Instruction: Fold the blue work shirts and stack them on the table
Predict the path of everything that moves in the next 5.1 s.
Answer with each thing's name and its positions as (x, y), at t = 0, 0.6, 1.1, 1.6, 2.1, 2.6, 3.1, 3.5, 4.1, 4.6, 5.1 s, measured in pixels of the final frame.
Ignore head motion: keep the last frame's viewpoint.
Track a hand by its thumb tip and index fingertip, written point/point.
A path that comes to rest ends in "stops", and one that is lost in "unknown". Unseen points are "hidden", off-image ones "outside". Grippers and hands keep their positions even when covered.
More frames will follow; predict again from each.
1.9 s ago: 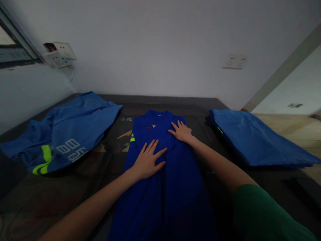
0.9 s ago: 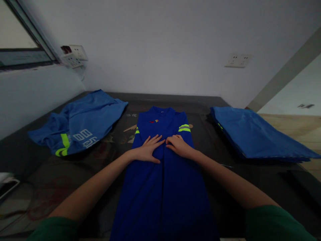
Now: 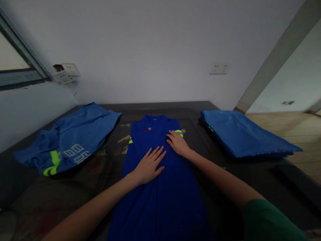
dark royal blue work shirt: (157, 173) (157, 165) (158, 163) (157, 170) (160, 198) (160, 197) (165, 215) (172, 229) (172, 227) (174, 237) (172, 237)
left hand: (164, 168)/(167, 152) (163, 168)/(167, 152) (163, 167)/(165, 152) (161, 165)/(164, 152) (156, 171)/(157, 154) outside unknown
right hand: (168, 141)/(167, 136) (170, 128)/(173, 123) (167, 125)/(170, 121) (167, 125)/(168, 120) (204, 217)/(191, 211) outside outside outside outside outside outside

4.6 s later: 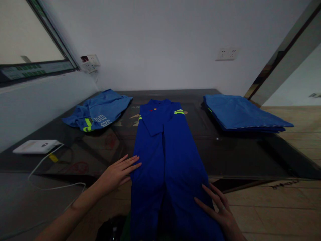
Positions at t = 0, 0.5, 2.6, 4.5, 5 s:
dark royal blue work shirt: (167, 167) (165, 166) (165, 137) (164, 128) (164, 128)
left hand: (130, 173)/(142, 165) (136, 180)/(151, 183) (147, 110)/(146, 113) (144, 110)/(141, 112) (144, 108)/(142, 111)
right hand: (206, 208)/(196, 200) (204, 209)/(195, 200) (179, 109)/(178, 109) (183, 109)/(182, 106) (184, 107)/(183, 105)

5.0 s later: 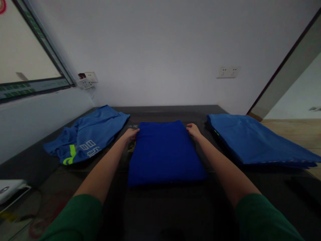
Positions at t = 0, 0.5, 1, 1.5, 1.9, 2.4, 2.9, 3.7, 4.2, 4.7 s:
dark royal blue work shirt: (164, 154) (164, 154) (163, 150) (160, 148) (157, 146) (158, 147) (158, 147) (164, 154) stops
right hand: (186, 128)/(185, 126) (182, 123)/(181, 122) (180, 121)/(179, 117) (141, 126)/(142, 125) (142, 125)/(142, 124) (141, 126)/(142, 124) (140, 126)/(140, 124) (173, 128)/(176, 124) (175, 126)/(179, 122) (177, 148)/(178, 140)

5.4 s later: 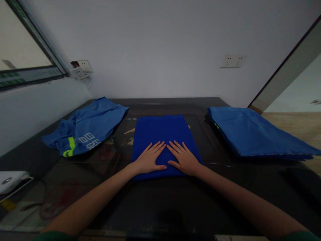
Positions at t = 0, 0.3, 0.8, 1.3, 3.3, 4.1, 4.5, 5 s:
dark royal blue work shirt: (164, 146) (164, 146) (164, 146) (164, 146) (164, 148) (178, 140) (234, 117) (249, 132)
left hand: (167, 169)/(166, 145) (166, 175)/(165, 145) unknown
right hand: (168, 163)/(167, 146) (162, 170)/(162, 149) (180, 169)/(180, 150) (177, 157)/(177, 143) (201, 153)/(200, 148) (212, 140)/(206, 132) (293, 117)/(286, 110) (305, 141)/(299, 137)

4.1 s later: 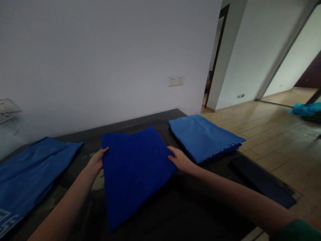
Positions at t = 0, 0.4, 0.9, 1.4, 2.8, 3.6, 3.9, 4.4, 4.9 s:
dark royal blue work shirt: (135, 171) (183, 128) (202, 135) (202, 137) (207, 135) (203, 132) stops
light blue work shirt with reflective stripes: (29, 177) (29, 177) (29, 177) (29, 177) (29, 177) (5, 195) (22, 192) (86, 186) (106, 194)
right hand: (169, 157)/(163, 150) (216, 121)/(211, 115) (232, 133)/(229, 130) (234, 134)/(231, 131) (200, 122)/(199, 119) (147, 196)/(142, 189) (145, 198)/(140, 191) (139, 201)/(132, 194) (153, 184)/(151, 182)

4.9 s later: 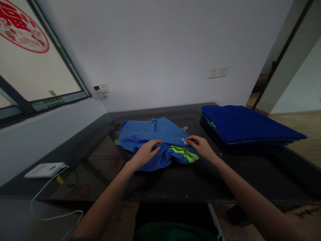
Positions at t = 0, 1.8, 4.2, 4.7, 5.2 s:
light blue work shirt with reflective stripes: (154, 143) (168, 159) (170, 157) (167, 171) (165, 164)
right hand: (188, 142)/(185, 142) (198, 144)/(195, 140) (228, 98)/(222, 98) (181, 142)/(178, 138) (192, 141)/(188, 138)

